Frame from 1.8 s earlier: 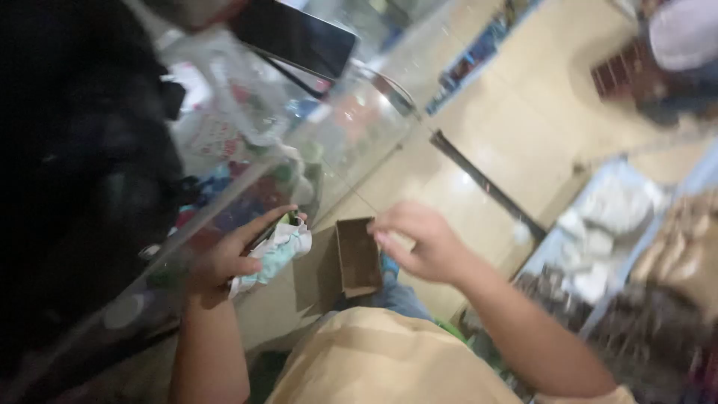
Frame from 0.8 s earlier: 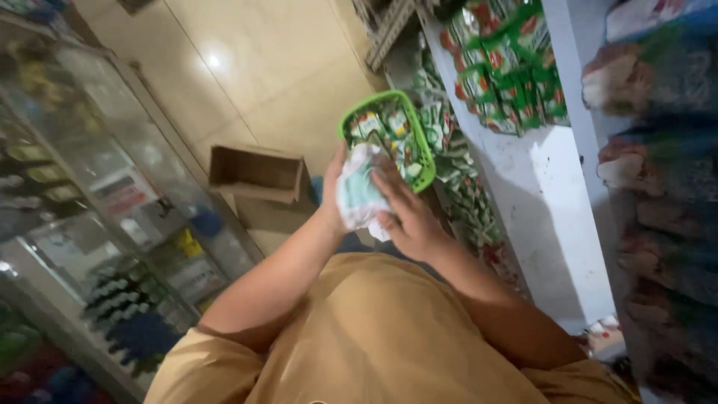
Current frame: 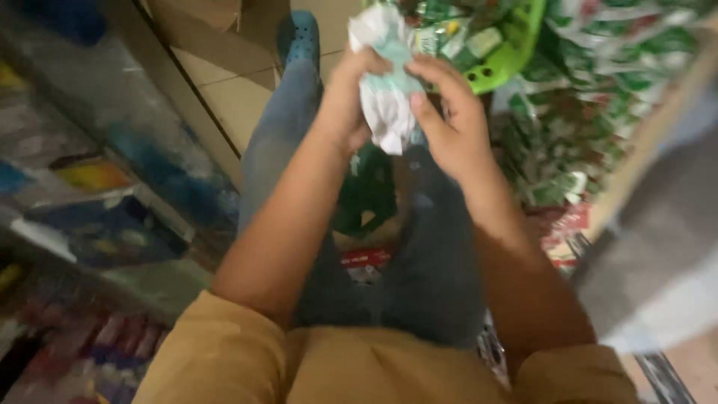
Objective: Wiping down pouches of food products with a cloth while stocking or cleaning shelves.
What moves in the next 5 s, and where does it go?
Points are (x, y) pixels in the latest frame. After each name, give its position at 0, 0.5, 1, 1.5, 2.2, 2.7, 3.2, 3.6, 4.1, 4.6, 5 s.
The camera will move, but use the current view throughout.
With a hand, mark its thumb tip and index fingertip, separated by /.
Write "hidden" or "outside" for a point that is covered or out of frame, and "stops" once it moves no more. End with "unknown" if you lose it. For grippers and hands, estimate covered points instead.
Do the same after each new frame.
white, teal and black cloth: (387, 79) (374, 64) (381, 86) (381, 94) (340, 159) (372, 130) (383, 127) (349, 154) (364, 130) (381, 128) (390, 86)
green pineapple tidbits pouch: hidden hidden (399, 33) (374, 41) (338, 52) (323, 62) (308, 72) (317, 80) (322, 82) (365, 83) hidden
left hand: (381, 70)/(398, 39) (385, 68)/(359, 8) (386, 91)/(390, 20) (387, 107)/(387, 52) (309, 64)/(353, 53) (361, 99)/(380, 82) (266, 44)/(324, 33) (329, 87)/(355, 58) (347, 125)/(349, 66) (361, 104)/(372, 54) (375, 128)/(392, 76)
right hand: (408, 100)/(404, 69) (393, 90)/(390, 59) (396, 112)/(399, 68) (392, 108)/(402, 68) (343, 174)/(346, 118) (379, 132)/(386, 92) (400, 142)/(387, 120) (345, 171)/(357, 141) (375, 134)/(369, 121) (373, 157)/(387, 109) (383, 117)/(377, 98)

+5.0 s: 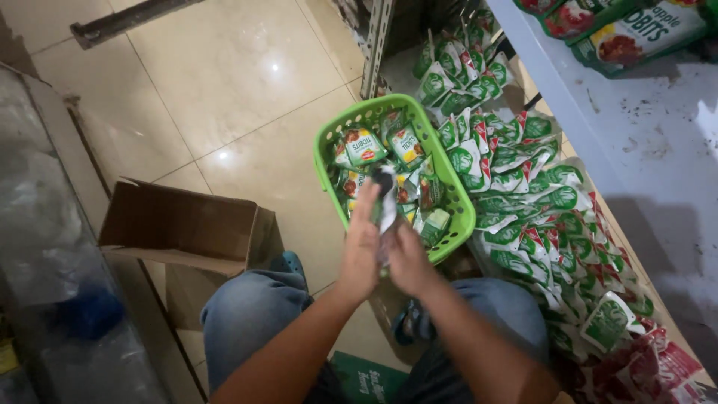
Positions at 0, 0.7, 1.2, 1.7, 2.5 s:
white, teal and black cloth: (386, 208) (372, 223) (383, 215) (394, 233) (350, 262)
green pineapple tidbits pouch: hidden hidden hidden (360, 229) (343, 207)
left hand: (373, 228)/(380, 190) (361, 232)/(365, 201) (361, 244)/(375, 203) (328, 198)/(311, 170) (334, 232)/(345, 196)
right hand: (385, 233)/(378, 221) (381, 240)/(376, 199) (393, 219)/(391, 186) (408, 222)/(377, 212) (358, 283)/(361, 226)

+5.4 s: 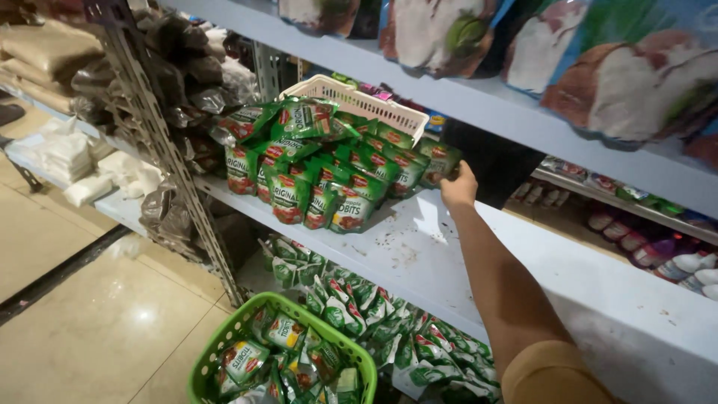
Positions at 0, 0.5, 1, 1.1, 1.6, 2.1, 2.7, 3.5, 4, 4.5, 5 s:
white, teal and black cloth: hidden hidden (276, 392) (284, 397) outside outside outside outside outside outside (283, 397)
green pineapple tidbits pouch: (440, 162) (426, 161) (436, 195) stops
green pineapple tidbits pouch: (263, 322) (263, 322) (263, 322) (263, 322) (263, 322) (263, 322) (263, 322) (277, 307) outside outside outside
right hand: (438, 178)/(451, 166) (422, 183)/(429, 166) (451, 176)/(460, 167) (416, 242)/(418, 232) outside outside outside outside outside outside outside

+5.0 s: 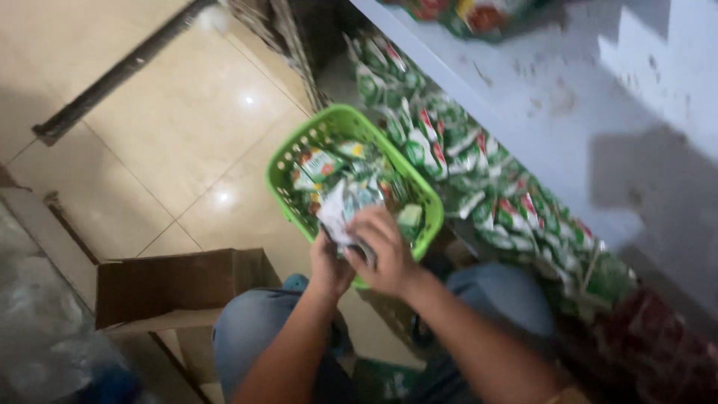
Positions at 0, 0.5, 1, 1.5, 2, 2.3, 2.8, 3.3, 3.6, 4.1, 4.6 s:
white, teal and black cloth: (348, 210) (350, 214) (333, 238) (327, 252) (347, 219) (332, 251) (344, 224) (358, 213) (340, 231) (333, 258) (345, 245)
green pineapple tidbits pouch: (350, 247) (347, 257) (347, 258) (347, 258) (347, 259) (347, 257) (346, 255) (356, 244) (339, 233) (308, 212) (322, 243)
left hand: (324, 225)/(347, 214) (322, 225)/(353, 209) (316, 222)/(346, 206) (304, 226)/(332, 207) (322, 235)/(353, 215) (306, 232)/(331, 215) (326, 237)/(344, 221) (362, 270)/(339, 210) (346, 248)/(335, 217) (287, 225)/(286, 185) (283, 231)/(304, 201)
right hand: (346, 249)/(350, 231) (347, 243)/(353, 223) (338, 276)/(320, 232) (331, 293)/(320, 234) (357, 236)/(354, 200) (343, 277)/(328, 229) (361, 232)/(350, 197) (375, 217)/(362, 194) (352, 249)/(344, 216) (345, 251)/(326, 239) (372, 210)/(375, 196)

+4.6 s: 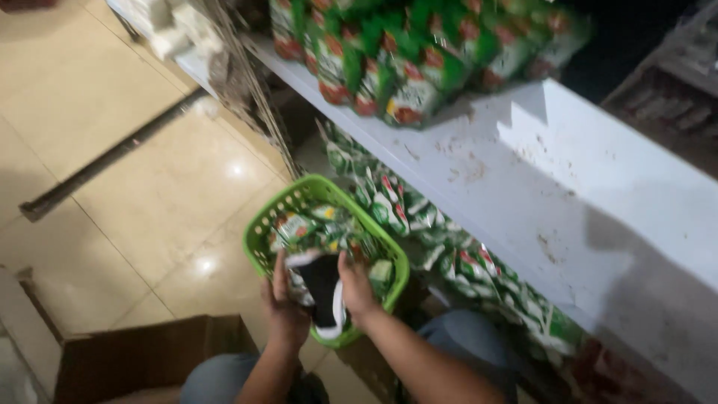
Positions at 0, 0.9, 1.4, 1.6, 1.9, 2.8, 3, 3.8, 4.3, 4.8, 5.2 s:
white, teal and black cloth: (322, 290) (310, 295) (312, 291) (314, 290) (315, 287) (355, 271) (343, 278) (327, 269) (298, 274) (300, 259) (295, 268)
green pineapple tidbits pouch: (298, 287) (346, 270) (350, 269) (351, 268) (352, 267) (317, 263) (308, 267) (293, 263) (298, 284) (308, 290) hidden
right hand: (345, 253)/(347, 242) (371, 235)/(328, 237) (374, 235)/(329, 235) (375, 235)/(330, 236) (377, 235)/(333, 235) (349, 263)/(350, 233) (345, 278)/(339, 266) (331, 291)/(328, 267) (321, 301)/(302, 273) (322, 289)/(304, 263) (314, 286)/(297, 261)

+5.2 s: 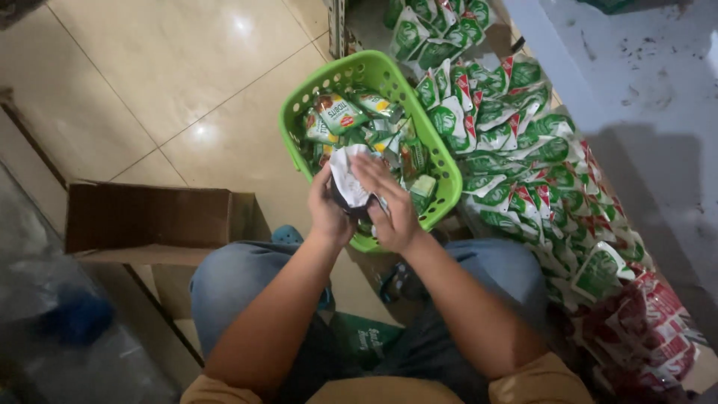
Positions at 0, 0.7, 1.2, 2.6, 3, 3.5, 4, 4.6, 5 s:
white, teal and black cloth: (352, 177) (349, 187) (388, 205) (399, 201) (395, 194) (399, 190) (402, 212) (398, 201) (403, 215)
green pineapple tidbits pouch: hidden hidden (367, 189) (348, 167) (334, 156) (341, 167) (340, 166) (348, 161) (351, 162)
left hand: (325, 168)/(350, 155) (317, 163)/(352, 153) (339, 168)/(360, 158) (340, 169)/(339, 138) (354, 171)/(337, 134) (378, 171)/(364, 146) (374, 178)/(378, 154) (375, 164)/(376, 147) (372, 168)/(381, 160)
right hand: (372, 204)/(353, 169) (371, 228)/(349, 207) (405, 195)/(391, 175) (408, 181)/(393, 166) (403, 178)/(400, 166) (405, 179)/(399, 172) (402, 200)/(391, 193) (402, 169)/(398, 157) (399, 199)/(391, 194)

